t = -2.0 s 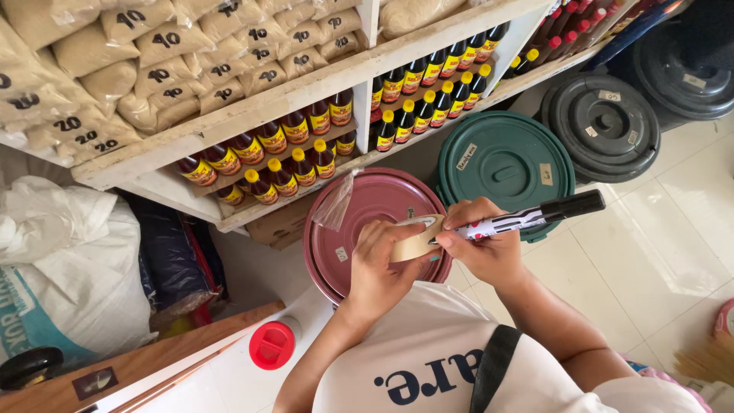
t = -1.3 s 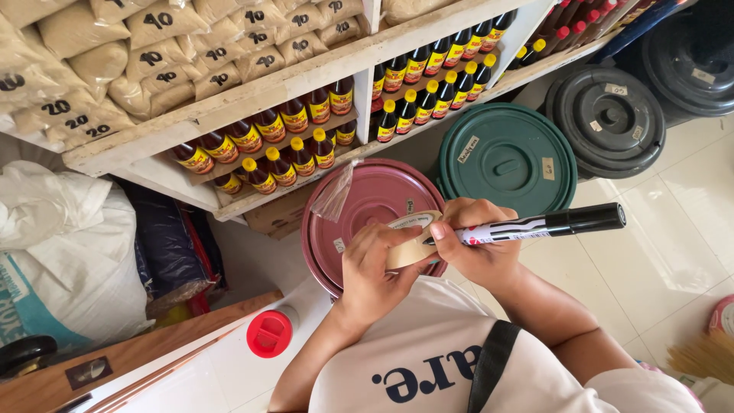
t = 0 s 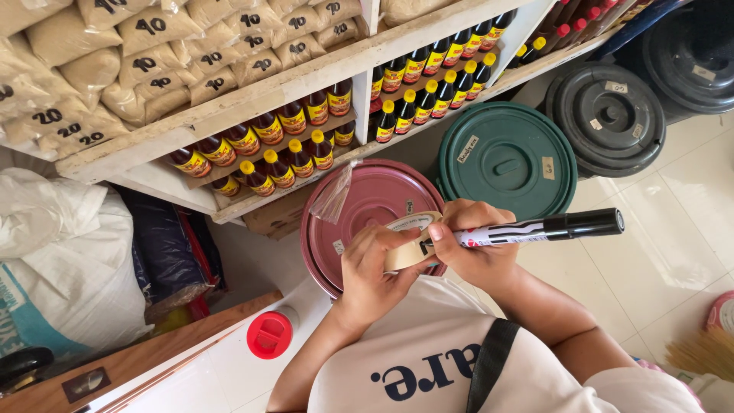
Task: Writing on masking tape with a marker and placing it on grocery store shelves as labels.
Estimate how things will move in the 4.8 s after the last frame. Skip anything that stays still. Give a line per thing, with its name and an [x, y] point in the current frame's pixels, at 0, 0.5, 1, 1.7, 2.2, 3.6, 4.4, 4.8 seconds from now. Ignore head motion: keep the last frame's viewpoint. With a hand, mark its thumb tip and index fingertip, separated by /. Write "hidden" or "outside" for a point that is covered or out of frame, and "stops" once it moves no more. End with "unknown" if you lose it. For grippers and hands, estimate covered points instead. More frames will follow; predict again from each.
black marker: [530, 232] [536, 246] [530, 247] [543, 233] [543, 241] [545, 232] [549, 230] [563, 222]
left hand: [432, 258]/[410, 238] [432, 260]/[410, 237] [430, 260]/[408, 239] [432, 265]/[408, 240] [432, 268]/[408, 242] [423, 269]/[402, 244] [419, 269]/[401, 244] [417, 277]/[402, 248]
right hand: [433, 228]/[458, 235] [437, 223]/[458, 233] [429, 235]/[456, 241] [443, 226]/[468, 235] [439, 238]/[466, 247] [446, 230]/[472, 240] [448, 229]/[475, 239] [469, 228]/[490, 236]

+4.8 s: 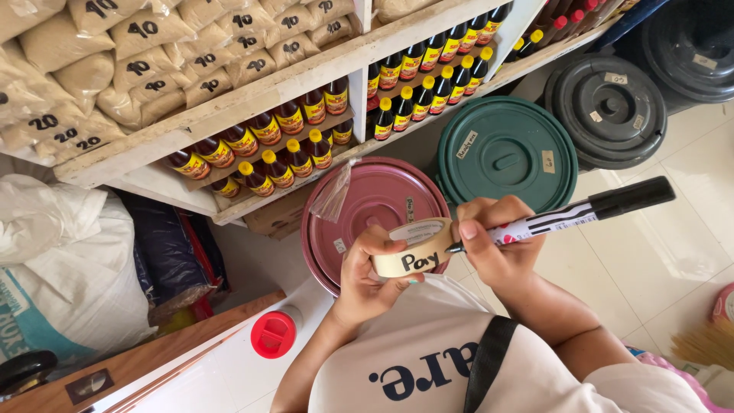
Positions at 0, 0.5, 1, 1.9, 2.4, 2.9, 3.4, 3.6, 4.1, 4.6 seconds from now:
black marker: [562, 218] [552, 229] [552, 240] [559, 232] [559, 239] [565, 240] [571, 241] [570, 245] [569, 250] [569, 213]
left hand: [416, 276]/[400, 247] [415, 278]/[397, 251] [412, 279]/[395, 251] [412, 281]/[392, 252] [411, 281]/[391, 252] [408, 284]/[387, 253] [404, 289]/[385, 256] [404, 289]/[385, 256] [403, 287]/[385, 255] [398, 292]/[381, 257]
right hand: [466, 226]/[488, 234] [447, 225]/[473, 235] [444, 234]/[474, 244] [456, 229]/[480, 238] [452, 233]/[476, 241] [460, 240]/[483, 245] [460, 232]/[483, 241] [459, 230]/[481, 240] [459, 237]/[486, 248] [478, 229]/[498, 238]

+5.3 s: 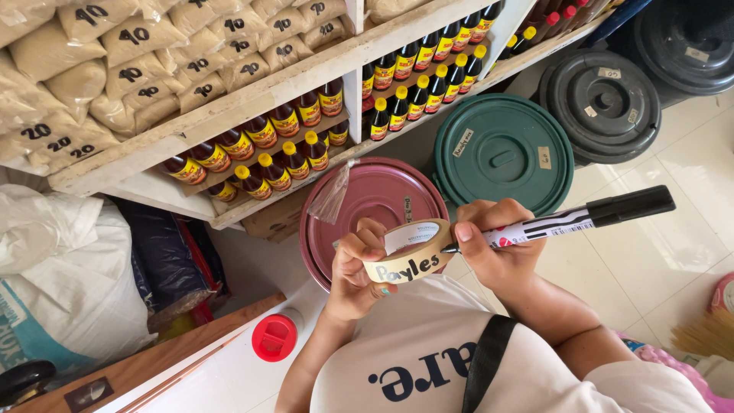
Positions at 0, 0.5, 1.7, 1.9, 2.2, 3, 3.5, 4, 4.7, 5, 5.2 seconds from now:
roll of masking tape: [409, 250] [409, 250] [413, 238] [411, 232] [404, 234] [392, 240] stops
black marker: [562, 223] [561, 225] [554, 229] [534, 240] [520, 239] [499, 225] [497, 229] [492, 223] [499, 203] stops
left hand: [397, 294]/[376, 260] [395, 294]/[375, 260] [390, 269]/[381, 236] [420, 276]/[403, 224] [415, 257]/[406, 229] [410, 257]/[398, 234] stops
right hand: [461, 228]/[483, 236] [458, 233]/[481, 239] [476, 216]/[488, 195] [445, 216]/[474, 197] [436, 212]/[461, 203] [415, 222]/[437, 229] [412, 225]/[435, 231] [413, 226]/[437, 235] [419, 217]/[443, 224] stops

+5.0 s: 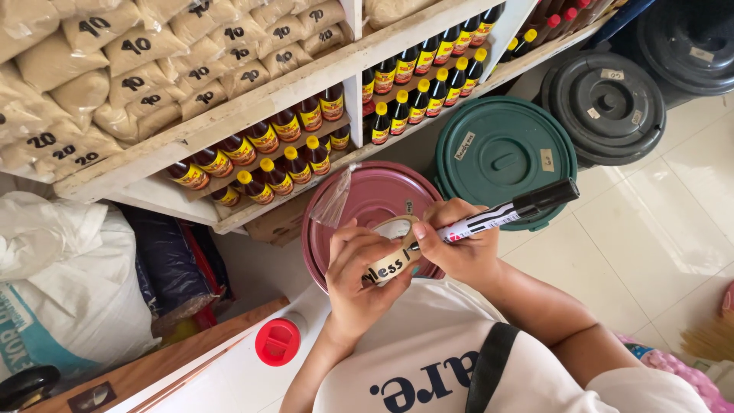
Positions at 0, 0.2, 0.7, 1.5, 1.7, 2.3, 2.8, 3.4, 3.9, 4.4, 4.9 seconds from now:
roll of masking tape: [393, 248] [393, 247] [392, 248] [389, 250] [389, 251] [423, 241] [450, 222] [436, 222] [430, 219] [422, 219] [423, 220]
black marker: [497, 217] [495, 217] [493, 216] [483, 224] [484, 227] [513, 199] [473, 166] [548, 206] [541, 218] [521, 231] [519, 241]
left hand: [410, 267]/[396, 245] [410, 266]/[396, 244] [409, 267]/[397, 245] [407, 267]/[394, 247] [406, 269]/[393, 248] [441, 277]/[428, 235] [422, 265]/[419, 228] [391, 235]/[392, 214] [381, 228]/[382, 214] [382, 234]/[381, 226] [382, 228]/[381, 218]
right hand: [419, 227]/[439, 234] [416, 227]/[439, 234] [415, 227]/[437, 234] [409, 236]/[437, 243] [410, 237]/[440, 246] [481, 198]/[458, 182] [474, 153]/[448, 166] [511, 190]/[494, 179] [493, 207]/[487, 186] [463, 217]/[469, 196] [462, 223]/[470, 203]

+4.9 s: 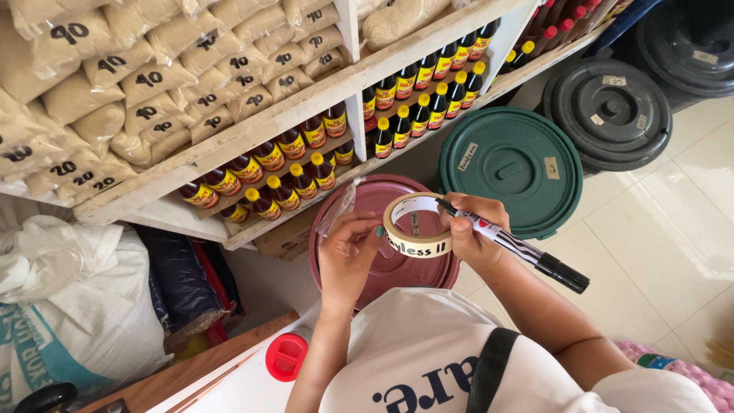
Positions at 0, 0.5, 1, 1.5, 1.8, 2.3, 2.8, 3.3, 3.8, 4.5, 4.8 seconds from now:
roll of masking tape: [419, 225] [420, 213] [424, 222] [420, 223] [424, 217] [414, 207] [438, 212] [412, 228] [383, 218] [372, 224] [348, 216]
black marker: [513, 243] [497, 237] [524, 220] [521, 220] [523, 212] [485, 233] [457, 224] [436, 244] [408, 234] [417, 227] [432, 230]
"Payless 11" tape label: hidden hidden hidden hidden hidden [393, 238] [400, 225] [375, 227] [368, 224] [356, 213] [335, 205]
left hand: [379, 233]/[378, 223] [381, 236]/[378, 224] [379, 231]/[382, 217] [383, 234]/[382, 224] [383, 240]/[383, 226] [380, 255]/[379, 242] [366, 239]/[359, 232] [345, 223]/[341, 220] [352, 224]/[345, 221] [354, 206]/[342, 196] [331, 201]/[321, 191]
right hand: [456, 227]/[464, 207] [442, 215]/[456, 198] [469, 213]/[468, 195] [464, 208]/[468, 194] [468, 198]/[470, 188] [429, 199]/[450, 186] [422, 185]/[428, 184] [411, 239]/[416, 216] [385, 234]/[402, 215] [395, 215]/[402, 207] [430, 231]/[447, 221]

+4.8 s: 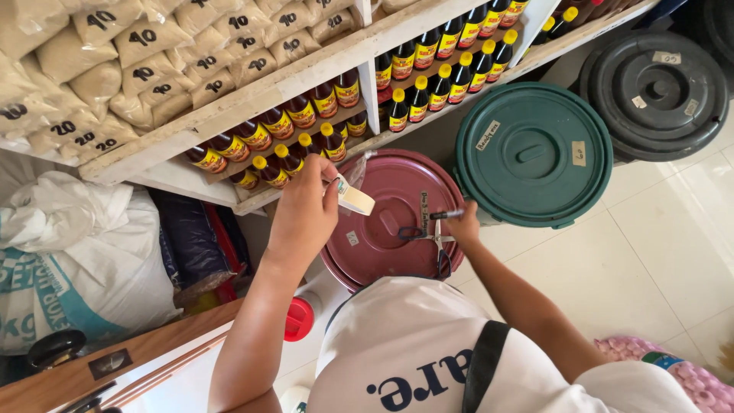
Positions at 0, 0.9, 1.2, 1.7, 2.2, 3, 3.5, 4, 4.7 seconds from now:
roll of masking tape: [354, 200] [336, 191] [334, 182] [319, 184] [304, 223] [299, 293] [292, 327] [298, 332] [285, 316]
black marker: [446, 215] [436, 230] [439, 243] [457, 266] [493, 246] [560, 259] [499, 256] [487, 256] [491, 223]
dark-handled scissors: [434, 240] [456, 233] [458, 240] [464, 253] [480, 244] hidden hidden hidden hidden
"Payless 11" tape label: [342, 187] [320, 174] [314, 165] [298, 164] [297, 199] [294, 273] [294, 294] [298, 293] [292, 268]
left hand: [338, 183]/[328, 172] [309, 173]/[306, 151] [294, 173]/[296, 168] [276, 170]/[300, 172] [314, 248]/[297, 211] [337, 324]/[254, 261] [328, 350]/[278, 274] [330, 352]/[285, 269] [317, 339]/[236, 262]
right hand: [444, 215]/[463, 206] [428, 236]/[461, 238] [438, 239]/[464, 236] [457, 266]/[470, 259] [476, 240]/[504, 242] [537, 305]/[531, 219] [486, 288]/[472, 234] [475, 271]/[453, 245] [473, 274]/[468, 197]

